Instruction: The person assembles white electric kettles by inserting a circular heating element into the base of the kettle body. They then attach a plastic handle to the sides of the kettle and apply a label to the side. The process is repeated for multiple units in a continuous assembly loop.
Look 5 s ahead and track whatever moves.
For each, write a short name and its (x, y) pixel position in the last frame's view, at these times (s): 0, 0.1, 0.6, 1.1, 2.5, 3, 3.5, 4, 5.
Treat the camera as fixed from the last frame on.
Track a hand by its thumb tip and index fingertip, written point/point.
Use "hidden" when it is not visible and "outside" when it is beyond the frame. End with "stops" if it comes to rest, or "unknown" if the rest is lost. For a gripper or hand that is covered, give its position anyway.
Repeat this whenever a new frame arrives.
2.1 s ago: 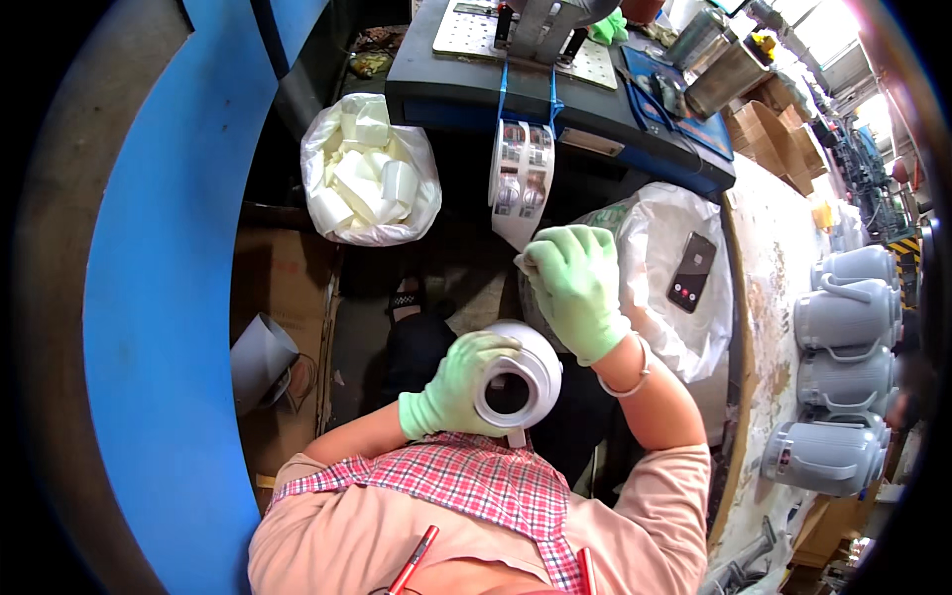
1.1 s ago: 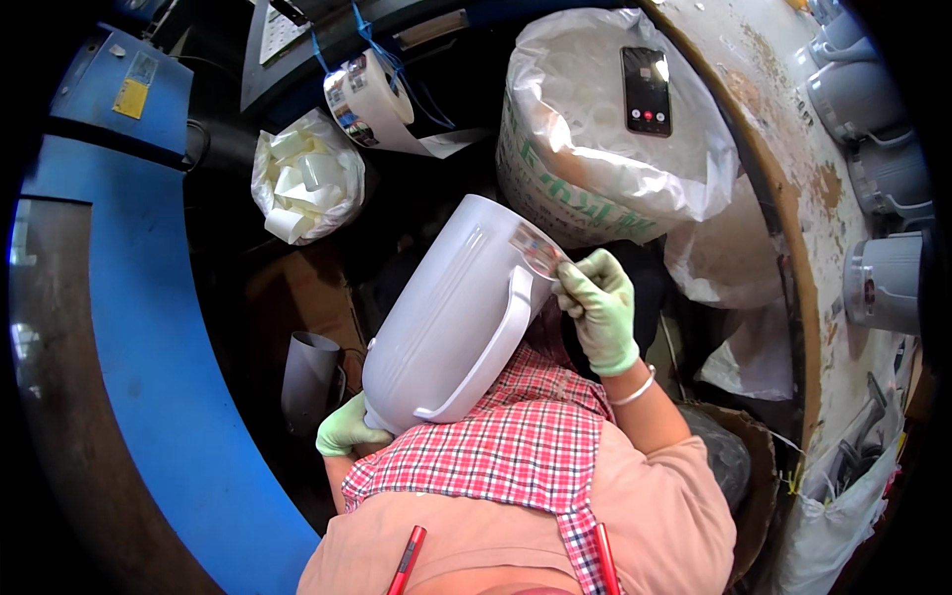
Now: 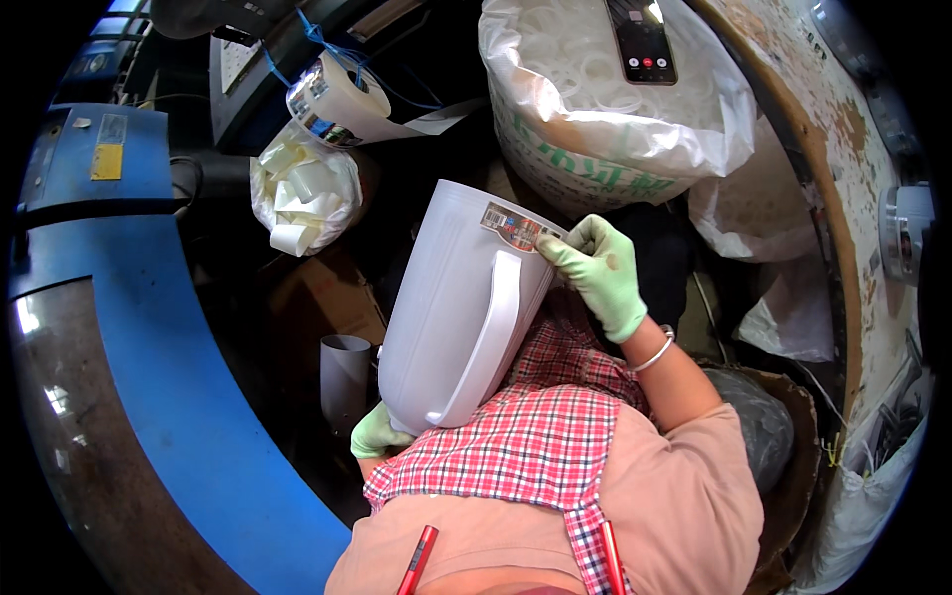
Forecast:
white kettle body: hidden hidden (465, 303) outside outside stops
white kettle body: (201, 15) (201, 15) outside outside (416, 256) (462, 264) (451, 242) (490, 261) (551, 298)
round kettle base with metal band: hidden hidden hidden hidden hidden hidden hidden (875, 239) (788, 321)
printed sticker label: (518, 229) (524, 230) (553, 234) outside hidden hidden hidden hidden hidden
right hand: (551, 242)/(574, 251) (562, 242)/(588, 240) (553, 207)/(569, 237) outside (476, 163)/(475, 164) (733, 404)/(732, 410) (704, 433)/(738, 441) (841, 279)/(887, 246) (672, 411)/(775, 337)

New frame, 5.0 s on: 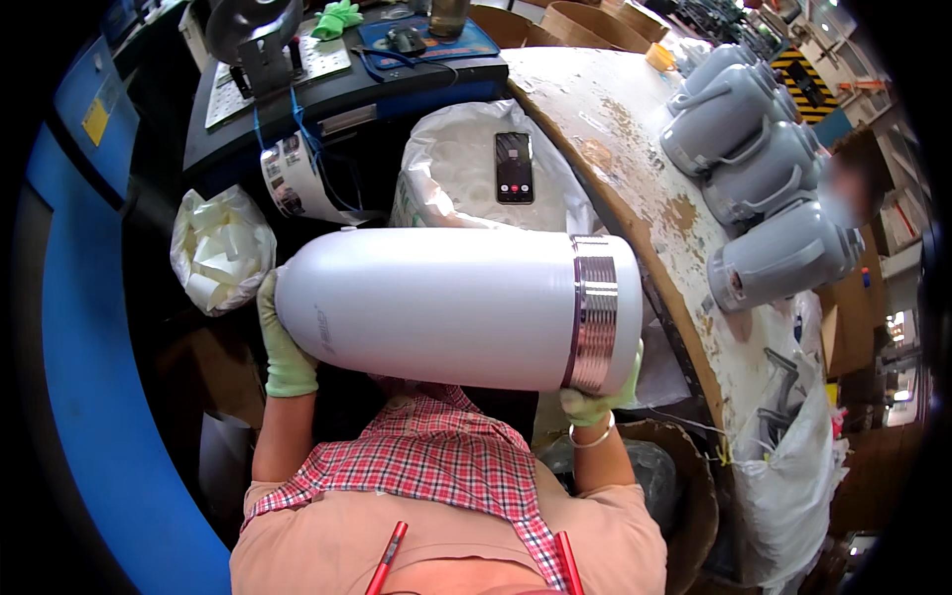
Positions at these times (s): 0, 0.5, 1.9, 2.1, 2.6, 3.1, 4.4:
white kettle body: (446, 308) (465, 311) (439, 291) (444, 269) (495, 355) (463, 369) (419, 355)
round kettle base with metal band: (607, 315) (632, 303) (588, 300) (577, 287) (587, 382) hidden hidden
left hand: (274, 277)/(293, 270) (282, 274)/(300, 273) (268, 289)/(262, 239) (248, 314)/(232, 145) (379, 345)/(372, 221) (438, 379)/(405, 237) (390, 255)/(412, 245)
right hand: (540, 397)/(602, 330) (574, 391)/(632, 324) (581, 259)/(559, 262) (595, 260)/(564, 249) (579, 300)/(585, 304) (763, 391)/(775, 424) (770, 328)/(765, 337)

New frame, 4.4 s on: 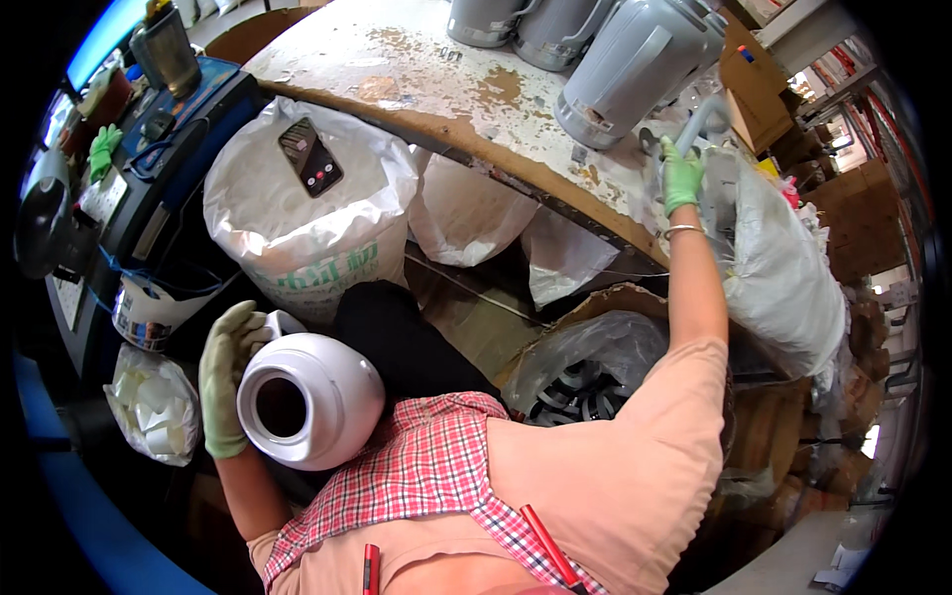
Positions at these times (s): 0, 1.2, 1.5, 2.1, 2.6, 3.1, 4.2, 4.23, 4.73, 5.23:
white kettle body: (311, 399) (330, 434) (327, 435) (341, 433) (308, 436) (562, 157) (604, 59) stops
white kettle body: (277, 567) (277, 567) (277, 567) (277, 567) (277, 567) hidden (290, 556) (290, 553) (168, 554) (167, 552)
round kettle base with metal band: hidden hidden hidden hidden hidden (426, 266) (552, 126) stops
gray U-shaped plastic handle: (710, 109) (283, 265) (283, 269) (232, 331) (200, 300) (711, 179) outside stops
left hand: (223, 339)/(244, 309) (240, 392)/(250, 373) (242, 402)/(254, 366) (269, 424)/(280, 372) (237, 439)/(263, 432) (162, 433)/(156, 410) (317, 524)/(303, 521) (316, 520)/(304, 517) (285, 477)/(277, 458) (127, 455)/(132, 405)
right hand: (664, 142)/(665, 154) (359, 355)/(362, 355) (371, 364)/(377, 366) (367, 344)/(367, 352) (343, 349)/(328, 340) (629, 208)/(605, 245) (410, 253)/(407, 236) (388, 266)/(383, 252) (263, 447)/(255, 439) (354, 373)/(326, 366)

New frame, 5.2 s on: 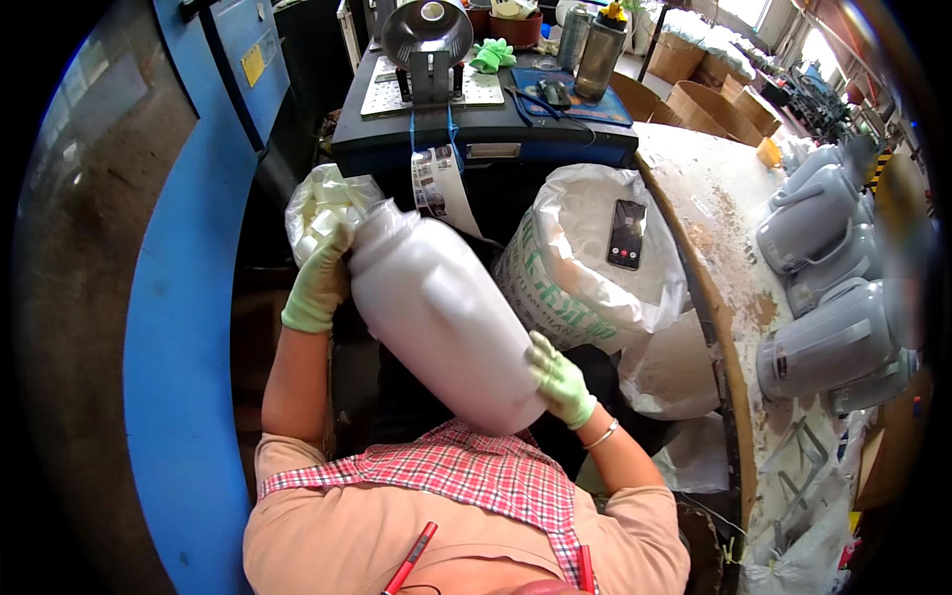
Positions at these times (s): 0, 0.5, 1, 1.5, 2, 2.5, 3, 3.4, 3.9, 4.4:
white kettle body: (446, 320) (518, 385) (514, 390) (538, 405) (496, 343) (505, 357) (479, 352) (475, 351) (469, 353) (510, 367)
translucent sealing ring: hidden hidden hidden hidden hidden hidden hidden hidden (615, 257) (533, 357)
left hand: (340, 223)/(373, 209) (550, 414)/(538, 276) (542, 395)/(520, 289) (568, 427)/(559, 315) (527, 359)/(476, 244) (523, 365)/(487, 271) (494, 367)/(454, 267) (493, 367)/(458, 266) (489, 375)/(436, 260) (538, 388)/(507, 263)
right hand: (524, 385)/(518, 361) (519, 393)/(530, 362) (488, 422)/(509, 400) (541, 418)/(550, 405) (501, 356)/(498, 342) (724, 328)/(718, 307) (618, 239)/(628, 244) (598, 277)/(610, 286) (609, 269)/(615, 273) (546, 386)/(514, 343)

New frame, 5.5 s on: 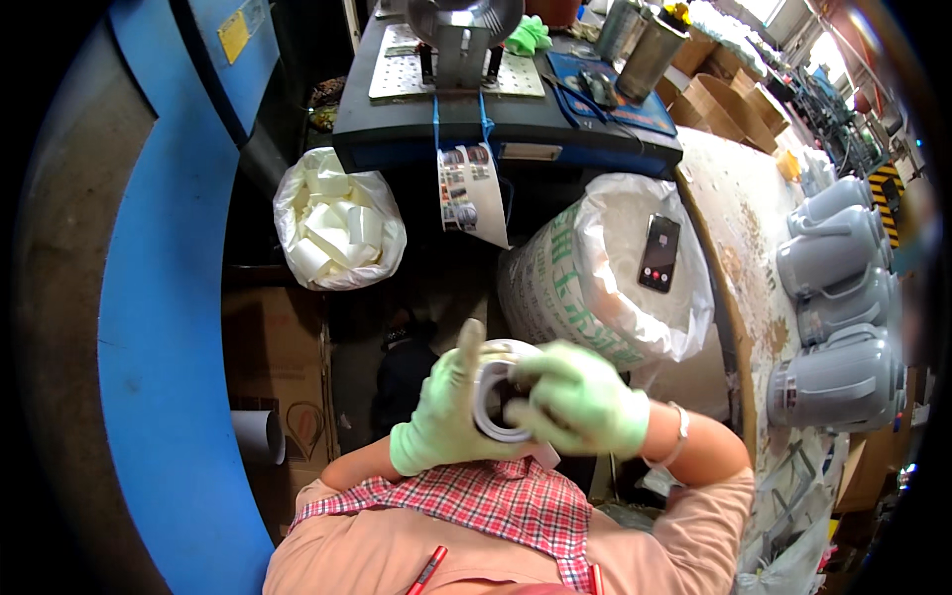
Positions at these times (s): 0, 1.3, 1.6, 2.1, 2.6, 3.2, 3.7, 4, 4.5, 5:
white kettle body: (464, 15) (464, 15) (464, 15) (464, 15) (464, 15) (464, 15) (464, 15) outside (338, 178) (376, 217)
white kettle body: (506, 393) (451, 363) (440, 408) (444, 406) (451, 405) (468, 404) (687, 178) outside (472, 1) (461, 4)
printed sticker label: hidden (610, 356) (559, 364) (544, 358) (540, 358) (543, 370) (741, 369) hidden hidden hidden
left hand: (534, 432)/(473, 318) (367, 465)/(343, 371) (393, 523)/(391, 449) (403, 522)/(385, 437) (402, 522)/(386, 433) (406, 509)/(390, 422) (457, 26)/outside (382, 19)/(387, 18) (390, 273)/(379, 252) (413, 359)/(417, 338)
right hand: (526, 415)/(528, 399) (621, 380)/(624, 386) (578, 384)/(582, 392) (566, 376)/(573, 386) (557, 377)/(569, 390) (550, 365)/(553, 382) (680, 309)/(672, 297) (677, 79)/(664, 58) (525, 15)/outside (496, 118)/(499, 87)

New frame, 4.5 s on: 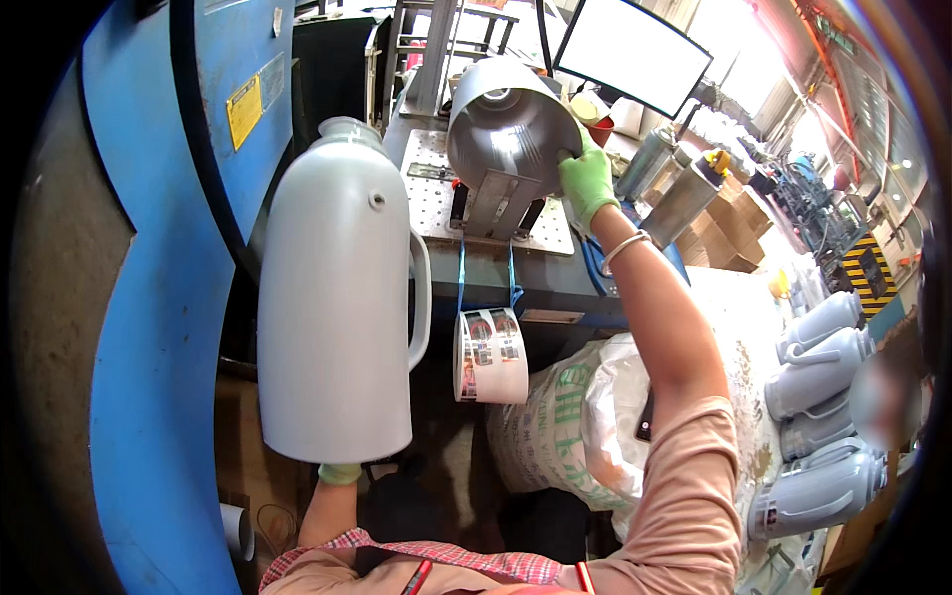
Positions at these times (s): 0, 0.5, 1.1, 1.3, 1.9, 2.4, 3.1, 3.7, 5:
white kettle body: (338, 297) (373, 344) outside outside (554, 564) (525, 546) (636, 572) (634, 553) outside
round kettle base with metal band: hidden hidden hidden hidden hidden (754, 530) (717, 577) (704, 526) hidden
left hand: (385, 410)/(376, 389) (401, 492)/(406, 471) outside/(668, 570) outside/(648, 521) (507, 575)/(515, 455) (393, 482)/(411, 455) (466, 483)/(480, 478) (342, 486)/(401, 447) outside/(701, 585)
right hand: (565, 153)/(567, 117) (543, 315)/(540, 258) (586, 563)/(592, 553) outside outside (720, 545)/(759, 522) outside/(710, 586) (711, 521)/(700, 507) (758, 555)/(767, 547)

